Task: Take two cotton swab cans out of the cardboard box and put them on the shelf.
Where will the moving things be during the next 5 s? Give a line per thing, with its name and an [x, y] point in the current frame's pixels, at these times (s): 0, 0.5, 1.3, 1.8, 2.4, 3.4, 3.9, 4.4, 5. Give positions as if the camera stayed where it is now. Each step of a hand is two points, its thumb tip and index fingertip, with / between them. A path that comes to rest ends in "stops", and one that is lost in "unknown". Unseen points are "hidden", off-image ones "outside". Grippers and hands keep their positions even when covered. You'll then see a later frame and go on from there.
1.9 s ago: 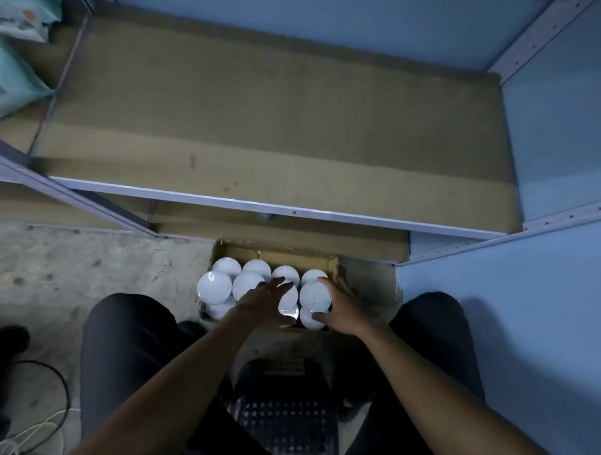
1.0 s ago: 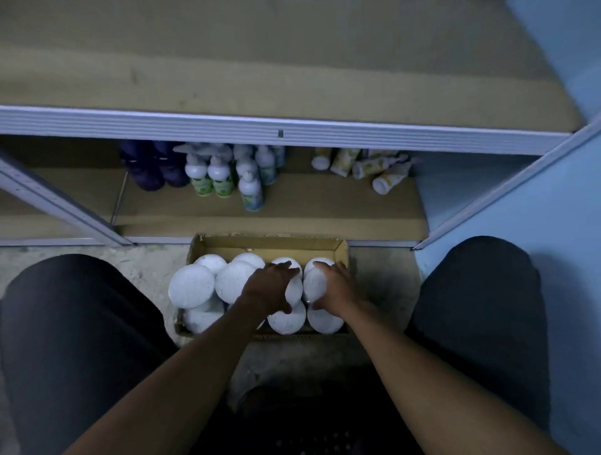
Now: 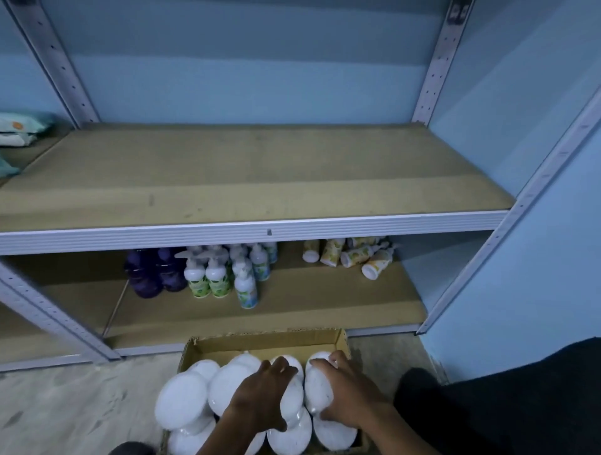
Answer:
white cotton swab can: [289, 397] [297, 372] [355, 183] [370, 172] [369, 173] [372, 172] [375, 152] [377, 137] [378, 124]
white cotton swab can: [320, 390] [327, 365] [432, 184] [430, 172] [423, 177] [417, 170] [415, 152] [412, 139] [411, 126]
left hand: [286, 420]/[295, 363] [295, 390]/[300, 337] [378, 188]/[380, 138] [388, 167]/[393, 128] [384, 176]/[387, 142] [386, 168]/[394, 142] [388, 146]/[395, 124] [389, 133]/[394, 113] [390, 118]/[393, 103]
right hand: [320, 409]/[312, 357] [328, 384]/[319, 334] [418, 165]/[423, 143] [417, 152]/[430, 147] [404, 164]/[420, 152] [437, 163]/[412, 145] [427, 144]/[410, 126] [423, 127]/[407, 114] [417, 113]/[406, 105]

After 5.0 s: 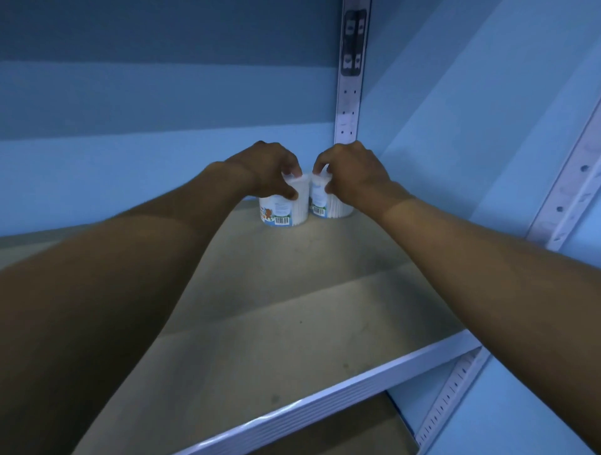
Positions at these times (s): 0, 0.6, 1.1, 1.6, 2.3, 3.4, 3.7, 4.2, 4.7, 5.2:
white cotton swab can: [285, 201] [287, 189] [286, 187] [282, 180] stops
white cotton swab can: [330, 195] [327, 185] [325, 183] [328, 176] stops
left hand: [297, 193]/[298, 172] [299, 181]/[299, 162] [299, 180]/[297, 162] [291, 186]/[280, 134] [236, 360]/[240, 259] outside outside outside outside outside
right hand: [332, 180]/[316, 171] [332, 169]/[314, 161] [332, 168]/[315, 157] [314, 182]/[307, 137] [295, 314]/[286, 223] outside outside outside outside outside

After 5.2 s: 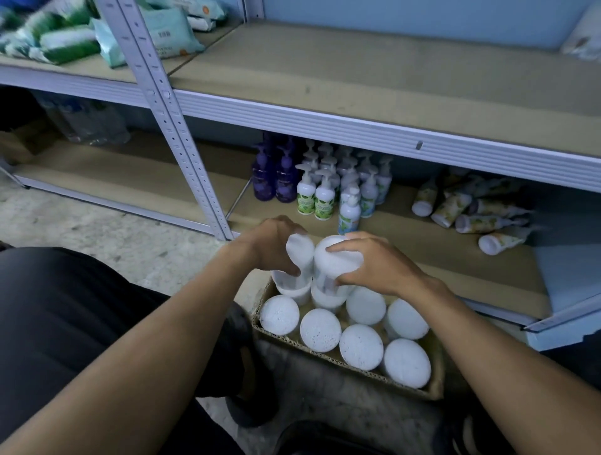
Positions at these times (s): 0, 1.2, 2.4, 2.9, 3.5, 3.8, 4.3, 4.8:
white cotton swab can: [295, 261] [513, 21] [501, 70] [499, 51] [502, 32] [502, 27] [505, 19] [504, 19]
white cotton swab can: [337, 265] outside [569, 85] [557, 65] [548, 48] [549, 37] [549, 27] [547, 26]
left hand: [300, 274]/[301, 248] [519, 40]/outside [497, 83]/[528, 52] [500, 61]/[526, 33] [503, 40]/[525, 14] [508, 30]/[528, 5] [515, 18]/outside [515, 18]/outside
right hand: [336, 280]/[327, 247] outside [592, 85]/[564, 48] [578, 66]/[555, 36] [570, 40]/[547, 18] [567, 29]/[548, 12] [557, 23]/[550, 1] [557, 16]/outside

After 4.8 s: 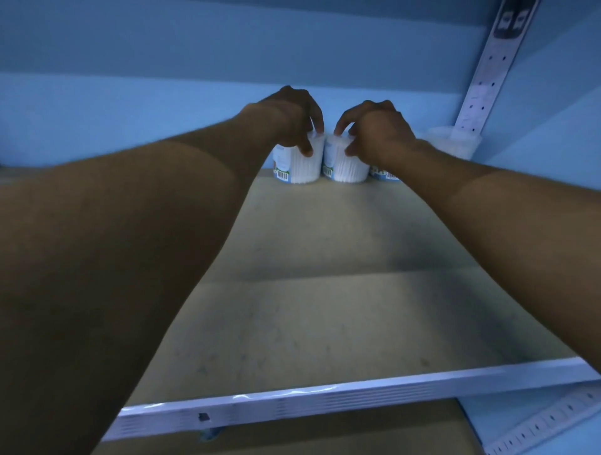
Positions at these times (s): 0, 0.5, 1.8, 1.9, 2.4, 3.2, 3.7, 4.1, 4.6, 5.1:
left hand: [312, 152]/[318, 130] [314, 157]/[316, 112] outside outside outside outside outside outside outside unknown
right hand: [350, 147]/[339, 130] [352, 151]/[343, 118] outside outside outside outside outside outside outside unknown

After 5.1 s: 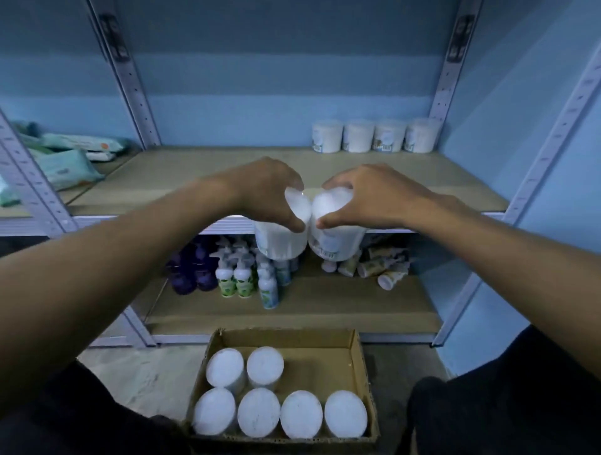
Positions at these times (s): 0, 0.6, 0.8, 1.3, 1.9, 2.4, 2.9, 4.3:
white cotton swab can: [282, 228] [271, 178] [269, 176] [268, 176] [269, 177] [266, 170] [261, 158] [264, 141]
white cotton swab can: [336, 226] [319, 175] [315, 174] [314, 174] [311, 177] [305, 170] [296, 158] [293, 140]
left hand: [303, 226]/[303, 189] [293, 173]/[291, 148] [291, 172]/[288, 148] [291, 170]/[287, 148] [276, 179]/[279, 162] [272, 169]/[273, 154] [267, 155]/[268, 142] [274, 132]/[270, 122]
right hand: [317, 224]/[325, 187] [298, 168]/[310, 150] [294, 166]/[307, 153] [292, 162]/[304, 156] [320, 176]/[303, 161] [310, 167]/[295, 153] [299, 151]/[287, 139] [292, 136]/[287, 124]

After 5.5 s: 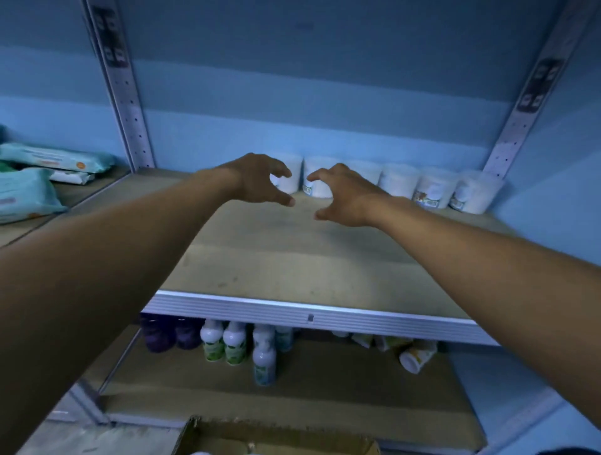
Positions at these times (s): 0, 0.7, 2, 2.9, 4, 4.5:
white cotton swab can: outside outside outside outside [217, 454] [269, 405]
white cotton swab can: outside outside outside outside outside [364, 439]
left hand: [294, 201]/[289, 173] [255, 369]/[259, 343] outside/[216, 449] outside/[211, 449] outside/[232, 398] [306, 413]/[304, 327]
right hand: [313, 216]/[310, 178] [295, 360]/[293, 324] outside/[250, 449] outside/[240, 452] outside/[270, 409] [335, 442]/[342, 346]

